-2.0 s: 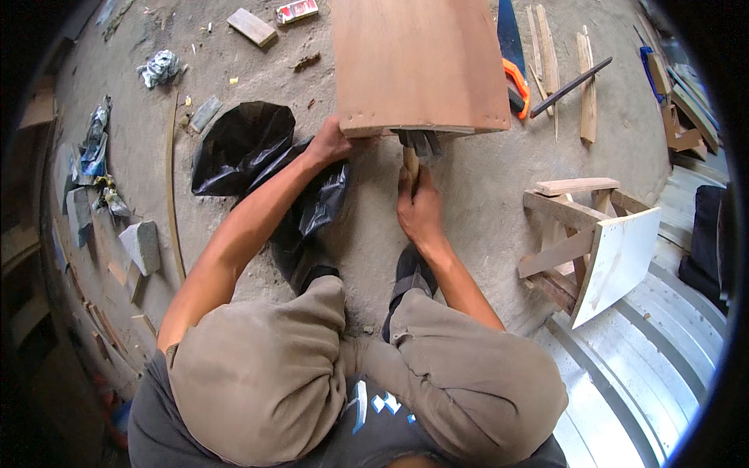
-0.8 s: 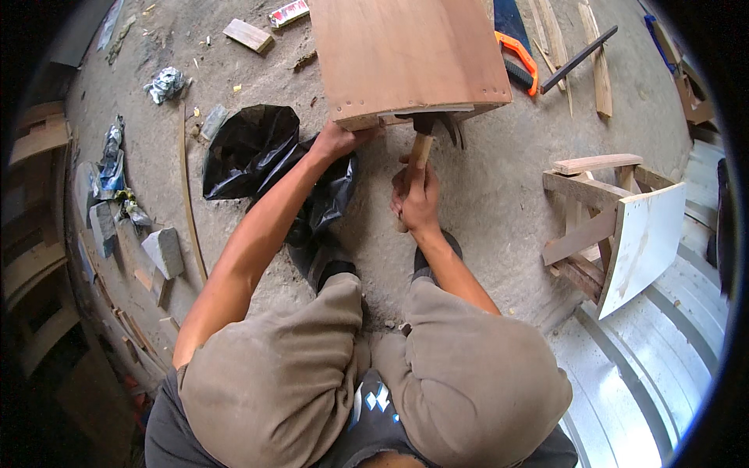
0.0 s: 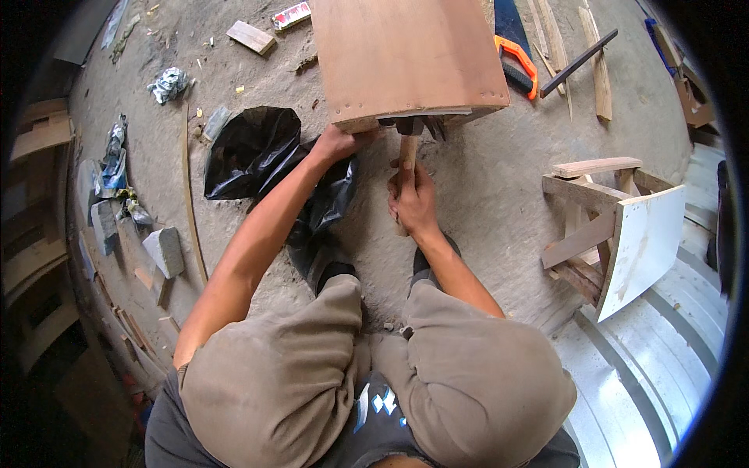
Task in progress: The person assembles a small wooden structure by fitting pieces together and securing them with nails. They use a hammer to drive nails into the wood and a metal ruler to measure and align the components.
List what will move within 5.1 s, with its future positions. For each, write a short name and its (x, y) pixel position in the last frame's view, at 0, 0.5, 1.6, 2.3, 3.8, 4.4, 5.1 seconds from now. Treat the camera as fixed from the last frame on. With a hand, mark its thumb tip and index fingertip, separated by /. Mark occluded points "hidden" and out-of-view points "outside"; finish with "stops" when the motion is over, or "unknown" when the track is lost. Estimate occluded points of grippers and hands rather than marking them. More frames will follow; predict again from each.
wooden stool with brown plywood top: (407, 63) (409, 63) (402, 59) (402, 64) outside outside outside
claw hammer with wooden handle: (407, 154) (422, 153) (410, 150) (420, 155) (450, 180) stops
left hand: (379, 134)/(376, 116) (379, 135)/(378, 119) (377, 135)/(377, 118) (376, 136)/(370, 113) outside/(370, 3) (316, 13)/(344, 19) outside/(356, 10)
right hand: (410, 162)/(395, 165) (410, 160)/(400, 166) (410, 155)/(395, 168) (410, 171)/(405, 173) (385, 61)/(398, 3) (371, 90)/(381, 36) (380, 111)/(419, 45)

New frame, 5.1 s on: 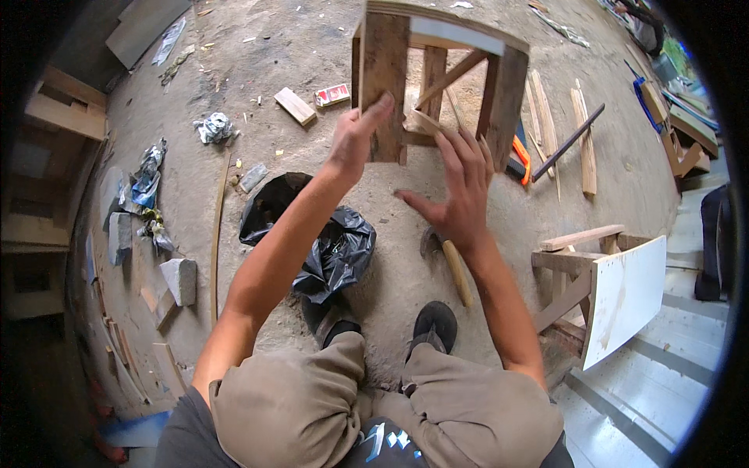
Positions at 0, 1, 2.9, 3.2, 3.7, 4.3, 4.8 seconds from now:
wooden stool with brown plywood top: (438, 87) (414, 80) (433, 119) (425, 101) (424, 90) (437, 111) (446, 135)
claw hammer with wooden handle: (452, 257) (441, 251) (463, 278) (473, 276) (429, 241) (476, 272) (456, 254)
left hand: (384, 95)/(397, 106) (361, 95)/(377, 104) (371, 152)/(379, 173) (357, 125)/(368, 128) (356, 105)/(376, 124) (377, 136)/(379, 159) (409, 212)/(407, 202)
right hand: (407, 193)/(442, 144) (433, 263)/(448, 243) (468, 267)/(452, 280) (475, 269)/(460, 279) (442, 217)/(424, 231) (466, 270)/(459, 265) (443, 264)/(448, 254)

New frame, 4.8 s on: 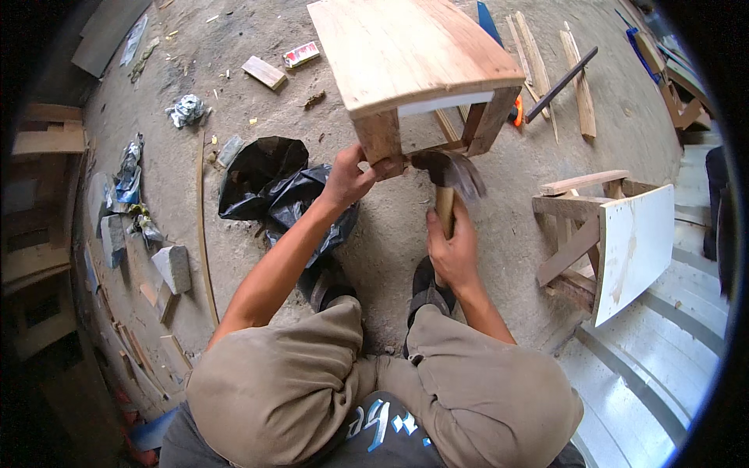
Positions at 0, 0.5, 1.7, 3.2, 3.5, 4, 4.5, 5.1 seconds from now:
wooden stool with brown plywood top: (419, 76) (411, 100) (409, 103) stops
claw hammer with wooden handle: (445, 201) (422, 213) (439, 201) (423, 205) (425, 204) (423, 200) (433, 201) (437, 203)
left hand: (389, 161)/(386, 151) (383, 184)/(388, 173) stops
right hand: (432, 213)/(436, 202) (414, 227)/(418, 212) (436, 201)/(433, 190) (420, 218)/(430, 195) (421, 214)/(430, 191) (418, 213)/(430, 192) (426, 213)/(433, 196) (432, 211)/(431, 199)

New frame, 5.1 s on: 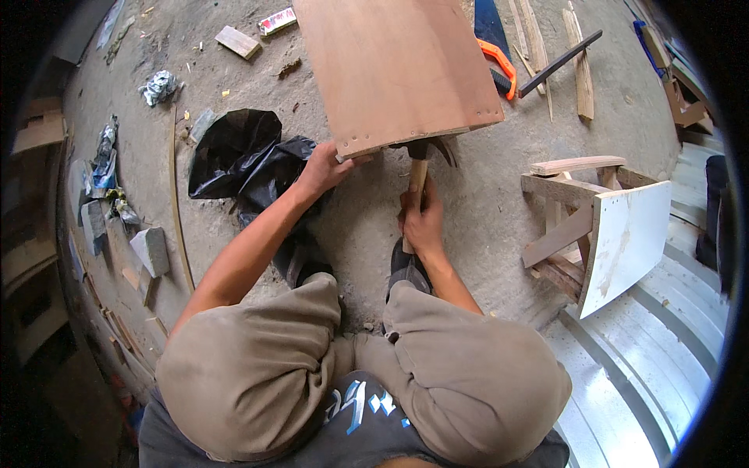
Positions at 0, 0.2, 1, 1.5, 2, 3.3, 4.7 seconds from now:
wooden stool with brown plywood top: (398, 73) (402, 75) (392, 72) (400, 76) (414, 56) (347, 17) outside
claw hammer with wooden handle: (418, 178) (421, 180) (410, 175) (427, 200) stops
left hand: (360, 158)/(364, 141) (360, 157)/(365, 140) (357, 157)/(358, 143) (360, 159)/(365, 139) (344, 137)/(341, 112) (314, 75)/(308, 79) outside
right hand: (413, 186)/(413, 172) (414, 186)/(418, 169) (407, 182)/(413, 165) (430, 219)/(436, 195) (443, 121)/(467, 92) (387, 35)/(407, 34) outside

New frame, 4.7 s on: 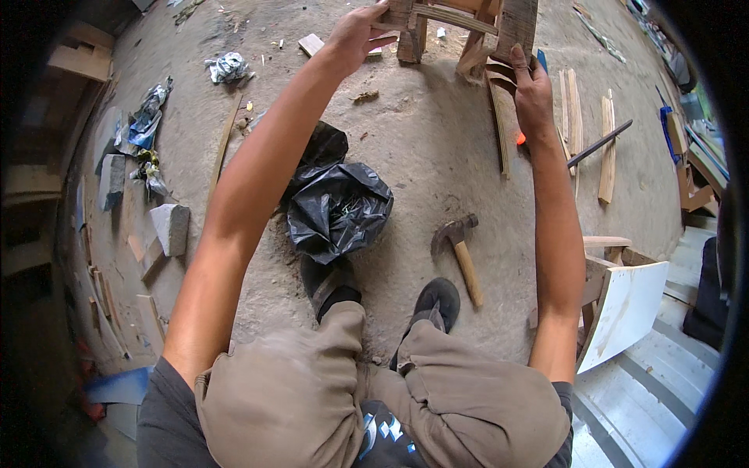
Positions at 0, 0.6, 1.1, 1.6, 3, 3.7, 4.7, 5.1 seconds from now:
wooden stool with brown plywood top: (459, 18) (464, 45) (459, 35) (450, 30) (502, 83) (474, 101) (461, 88) (461, 88)
left hand: (383, 0)/(393, 13) (381, 55)/(402, 50) (371, 39)/(390, 46) (422, 89)/(414, 43) (465, 119)/(467, 127) (359, 66)/(376, 80) (368, 126)/(375, 127) (401, 139)/(406, 142)
right hand: (516, 50)/(502, 48) (526, 106)/(512, 88) (501, 105)/(529, 89) (466, 112)/(490, 83) (506, 143)/(544, 133) (562, 143)/(548, 138) (548, 168)/(560, 176) (559, 165)/(553, 173)

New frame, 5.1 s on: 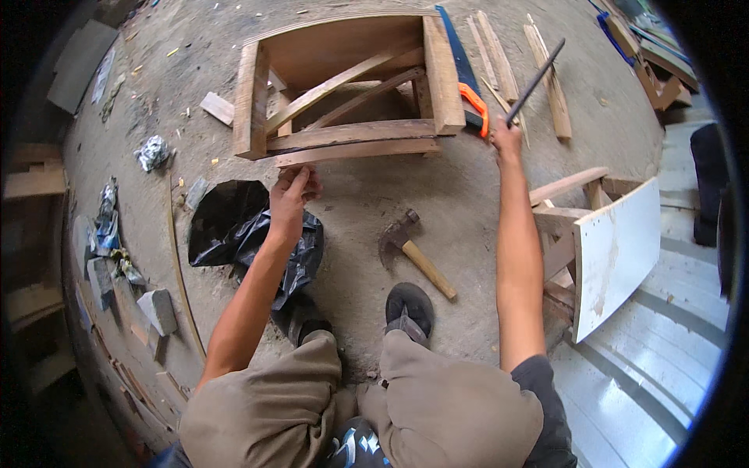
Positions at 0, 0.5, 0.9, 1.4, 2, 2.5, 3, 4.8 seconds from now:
claw hammer with wooden handle: (414, 253) (414, 253) (414, 253) (414, 253) (414, 253) (414, 253) (414, 253) (440, 227)
long dark wooden strip: (535, 82) (567, 80) (280, 193) (322, 164) (328, 195) (332, 200) (333, 200) (309, 221)
left hand: (307, 167)/(316, 166) (290, 179)/(302, 179) (151, 174)/(182, 143) (194, 177)/(208, 165) (192, 206)/(216, 195) (223, 196)/(243, 182) (215, 201)/(237, 203) (363, 217)/(357, 198)
right hand: (501, 117)/(499, 127) (497, 200)/(505, 195) (463, 241)/(481, 223) (492, 166)/(512, 146) (507, 176)/(506, 172) (479, 190)/(486, 174) (448, 186)/(452, 188) (442, 234)/(443, 233)

